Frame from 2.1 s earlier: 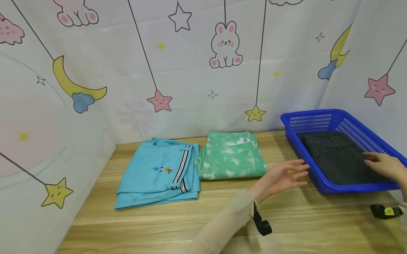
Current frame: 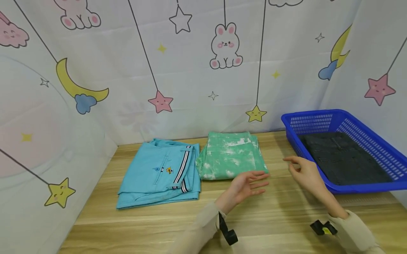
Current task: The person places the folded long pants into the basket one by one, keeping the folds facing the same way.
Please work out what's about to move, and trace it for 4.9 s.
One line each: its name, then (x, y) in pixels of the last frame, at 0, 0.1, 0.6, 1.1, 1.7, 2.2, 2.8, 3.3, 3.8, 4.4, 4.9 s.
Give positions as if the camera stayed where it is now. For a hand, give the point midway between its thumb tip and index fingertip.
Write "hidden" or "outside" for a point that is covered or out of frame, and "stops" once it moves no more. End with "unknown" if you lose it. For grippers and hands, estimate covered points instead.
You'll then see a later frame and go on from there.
left hand: (257, 173) (256, 173) (252, 173) (243, 171) (233, 165) (225, 160) (210, 154) (197, 152) (192, 154) (192, 154) (194, 157)
right hand: (282, 161) (280, 161) (272, 160) (267, 159) (264, 159) (262, 158) (262, 157) (262, 158) stops

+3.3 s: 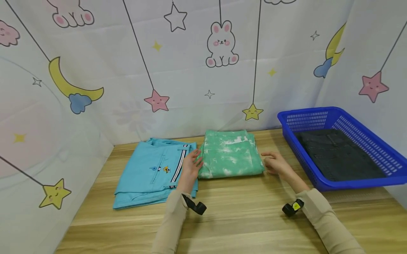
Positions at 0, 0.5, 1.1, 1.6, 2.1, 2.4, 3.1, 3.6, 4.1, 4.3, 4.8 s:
folded green and white tie-dye pants: (229, 154) (229, 154) (229, 154) (229, 154) (229, 154) (230, 154) (230, 155) (232, 158) (234, 161) (234, 162) (235, 165)
left hand: (194, 151) (189, 153) (190, 153) (191, 156) (194, 156) (196, 156) (195, 158) (196, 161) (196, 164) (196, 166) (197, 170)
right hand: (259, 156) (259, 155) (258, 156) (258, 158) (257, 159) (257, 159) (257, 160) (259, 163) (261, 166) (262, 168) (264, 171)

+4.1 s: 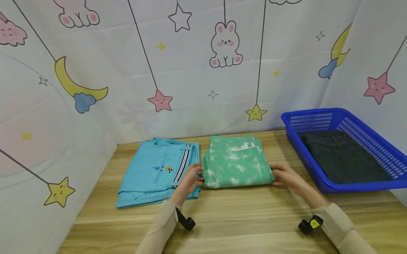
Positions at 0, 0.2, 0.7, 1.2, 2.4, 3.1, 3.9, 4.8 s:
folded green and white tie-dye pants: (237, 162) (237, 163) (238, 166) (240, 170) (240, 173) stops
left hand: (199, 165) (199, 166) (200, 171) (201, 175) (199, 174) (198, 169) (200, 172) (202, 174)
right hand: (264, 168) (265, 169) (267, 172) (270, 177) (275, 173) (274, 169) (268, 174) (268, 174)

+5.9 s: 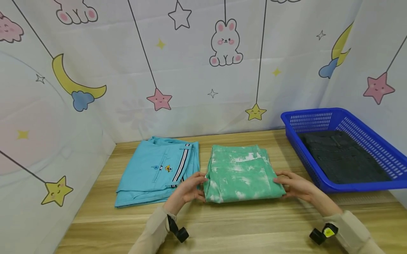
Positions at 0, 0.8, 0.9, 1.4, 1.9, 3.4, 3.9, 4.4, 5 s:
folded green and white tie-dye pants: (242, 174) (242, 175) (242, 176) (242, 176) (243, 176) (244, 173) (246, 170) (248, 167) (252, 164)
left hand: (205, 176) (206, 176) (206, 177) (207, 181) (206, 180) (207, 179) (209, 176) (210, 173) (212, 170)
right hand: (268, 177) (270, 179) (270, 180) (269, 179) (272, 177) (273, 175) (275, 173) (277, 169) (282, 168)

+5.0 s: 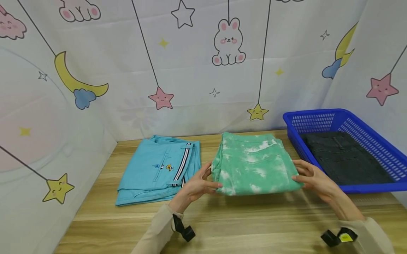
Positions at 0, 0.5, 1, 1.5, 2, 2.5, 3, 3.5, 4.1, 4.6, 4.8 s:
folded green and white tie-dye pants: (254, 164) (256, 161) (259, 156) (262, 153) (265, 151) (271, 149) (278, 150) (283, 150) (290, 150) (295, 150) (296, 150)
left hand: (214, 170) (218, 169) (219, 164) (221, 162) (224, 160) (229, 158) (234, 161) (240, 160) (245, 161) (249, 161) (250, 161)
right hand: (284, 169) (287, 167) (290, 164) (293, 161) (296, 158) (302, 157) (308, 157) (317, 158) (324, 159) (329, 160) (330, 160)

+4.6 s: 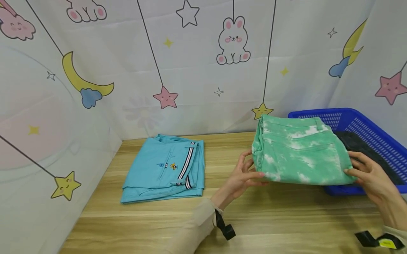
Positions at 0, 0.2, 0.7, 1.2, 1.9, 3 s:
folded green and white tie-dye pants: (300, 150) (302, 150) (305, 150) (311, 149) (315, 148) (330, 147)
left hand: (253, 161) (255, 161) (259, 161) (264, 161) (267, 159) (282, 157)
right hand: (335, 161) (337, 161) (342, 160) (348, 160) (352, 159) (369, 157)

